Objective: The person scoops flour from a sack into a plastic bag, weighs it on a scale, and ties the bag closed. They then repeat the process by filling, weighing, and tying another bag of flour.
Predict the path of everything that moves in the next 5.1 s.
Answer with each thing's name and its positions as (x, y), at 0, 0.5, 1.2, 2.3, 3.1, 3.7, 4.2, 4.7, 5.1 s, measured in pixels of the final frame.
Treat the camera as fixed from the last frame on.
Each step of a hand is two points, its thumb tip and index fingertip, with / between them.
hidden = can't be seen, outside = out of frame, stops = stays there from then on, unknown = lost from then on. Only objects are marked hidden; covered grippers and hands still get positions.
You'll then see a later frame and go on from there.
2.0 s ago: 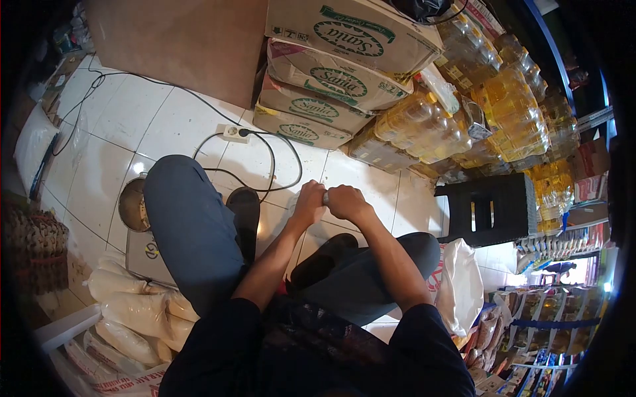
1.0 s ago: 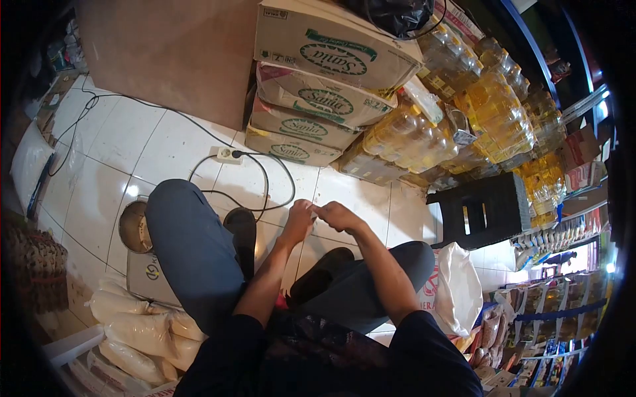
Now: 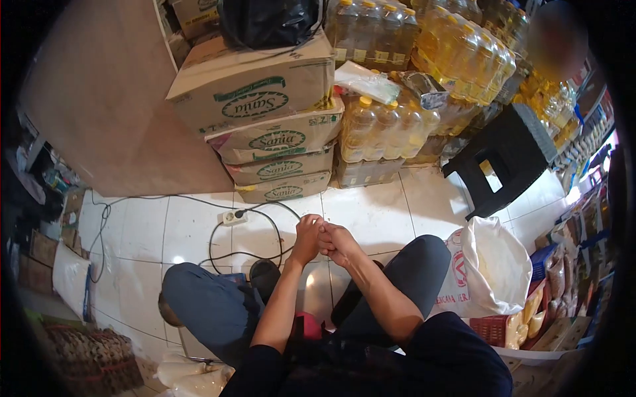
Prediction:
clear plastic bag of flour: (319, 250) (321, 227) (407, 213) (313, 259) (306, 261) (308, 259) (309, 260) (307, 259) (303, 260)
left hand: (323, 235)/(324, 226) (326, 216)/(325, 215) (327, 233)/(344, 227) (296, 246)/(300, 244) (307, 249)/(308, 246) (306, 248)/(307, 246) (308, 249)/(309, 246) (305, 247)/(305, 244) (299, 245)/(300, 244)
right hand: (325, 223)/(323, 230) (334, 211)/(332, 218) (295, 244)/(292, 261) (306, 248)/(310, 247) (315, 246)/(314, 247) (313, 245)/(308, 241) (310, 240)/(311, 239) (306, 245)/(307, 240) (300, 248)/(301, 241)

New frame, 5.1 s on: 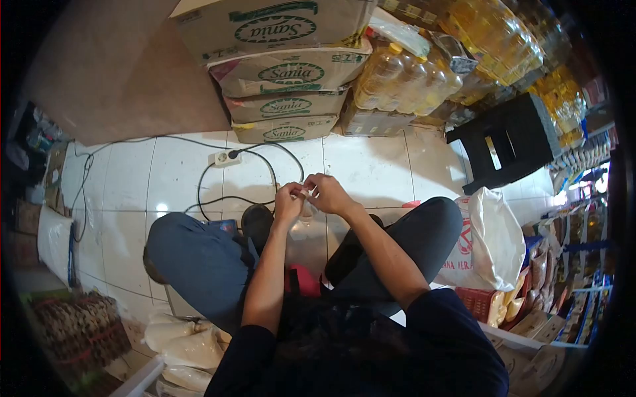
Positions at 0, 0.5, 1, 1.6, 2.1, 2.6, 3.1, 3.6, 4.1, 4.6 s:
right hand: (306, 193)/(307, 187) (305, 199)/(307, 191) (304, 198)/(311, 192) (309, 196)/(313, 189) (309, 197)/(312, 188) (309, 196)/(314, 186) (304, 193)/(311, 185) (310, 195)/(306, 184) (305, 194)/(309, 188) (312, 216)/(319, 208)

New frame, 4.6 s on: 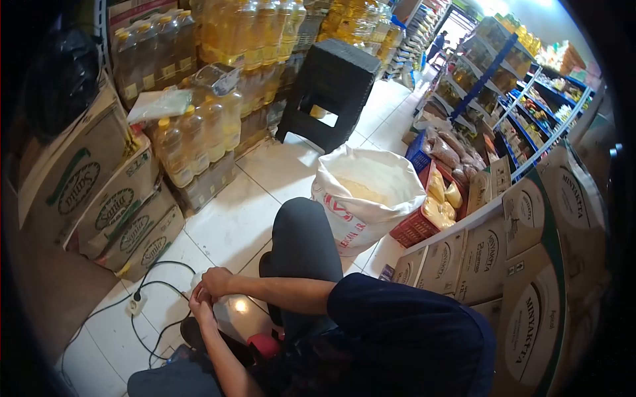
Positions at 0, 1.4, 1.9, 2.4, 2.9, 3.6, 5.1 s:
clear plastic bag of flour: hidden hidden hidden (214, 287) (225, 295) (217, 295) (177, 285)
left hand: (206, 289)/(203, 283) (207, 287)/(206, 287) (215, 283)/(187, 270) (168, 305)/(161, 298) (174, 308)/(166, 301) (170, 307)/(166, 301) (166, 283)/(177, 274)
right hand: (216, 299)/(215, 290) (196, 288)/(204, 288) (187, 283)/(198, 283) (219, 330)/(226, 324) (240, 300)/(236, 291) (227, 316)/(208, 300) (182, 280)/(188, 270)

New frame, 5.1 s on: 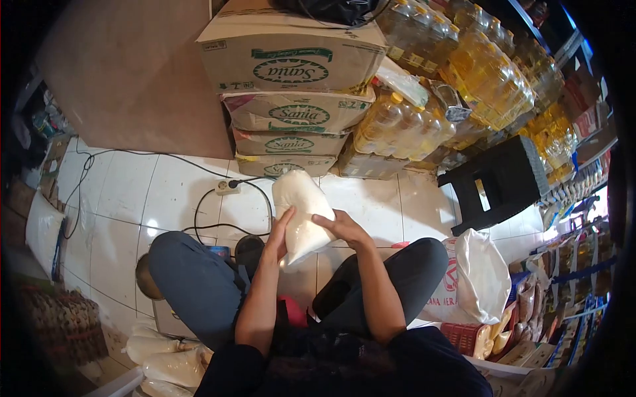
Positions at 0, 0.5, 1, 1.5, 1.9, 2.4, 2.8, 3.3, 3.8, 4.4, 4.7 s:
clear plastic bag of flour: (302, 216) (302, 216) (309, 219) (326, 217) (295, 203) (275, 215) (282, 211) (274, 207) (273, 203) (290, 204) (287, 208)
left hand: (289, 205)/(301, 206) (291, 205)/(294, 202) (302, 208)/(300, 204) (325, 223)/(310, 205) (263, 200)/(275, 192) (240, 218)/(262, 196) (249, 208)/(274, 191) (238, 207)/(265, 189) (241, 202)/(265, 187) (265, 199)/(274, 193) (266, 200)/(272, 194)
right hand: (314, 218)/(317, 214) (317, 210)/(325, 198) (315, 203)/(330, 188) (339, 192)/(347, 181) (301, 222)/(315, 200) (305, 252)/(310, 216) (305, 232)/(308, 219) (298, 230)/(301, 220) (301, 228)/(307, 224) (296, 233)/(309, 215) (296, 227)/(309, 216)

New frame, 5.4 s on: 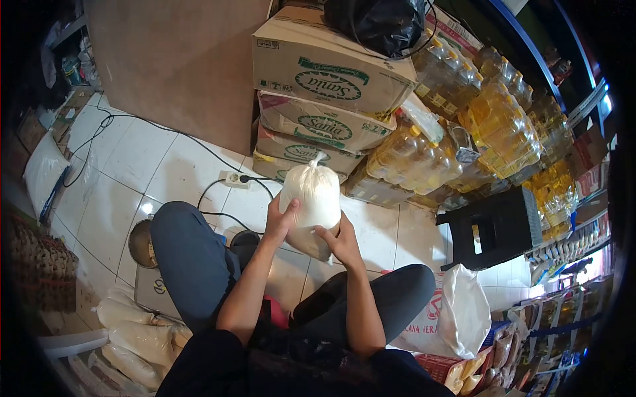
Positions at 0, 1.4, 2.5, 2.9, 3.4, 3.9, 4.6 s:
clear plastic bag of flour: (312, 208) (94, 317) (133, 370) (131, 366) hidden hidden hidden
left hand: (296, 198)/(300, 191) (83, 296)/(73, 309) (125, 355)/(122, 368) (118, 340)/(107, 343) (280, 191)/(259, 188) (326, 202)/(343, 177) (321, 249)/(325, 228)
right hand: (316, 226)/(326, 206) (401, 213)/(394, 201) (403, 216)/(395, 204) (405, 218)/(399, 205) (370, 209)/(359, 225) (398, 214)/(370, 194) (368, 212)/(335, 194)

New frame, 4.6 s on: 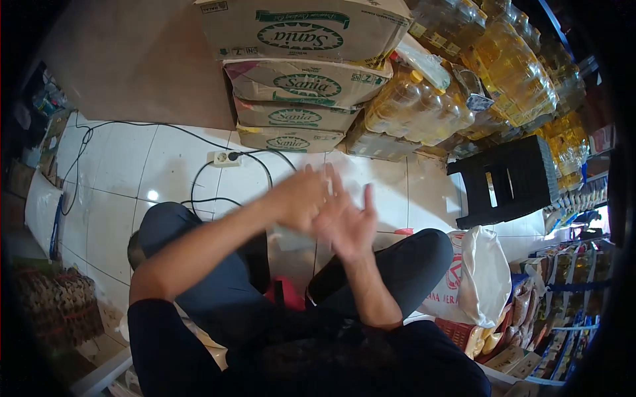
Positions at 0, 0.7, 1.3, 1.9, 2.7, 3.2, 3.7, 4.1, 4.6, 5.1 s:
left hand: (320, 234)/(323, 206) (299, 137)/(302, 119) (340, 214)/(333, 177) (331, 197)/(326, 190) (336, 211)/(371, 189) (339, 212)/(372, 198) (334, 212)/(367, 198) (333, 213)/(365, 199) (337, 217)/(367, 200) (326, 210)/(345, 181)

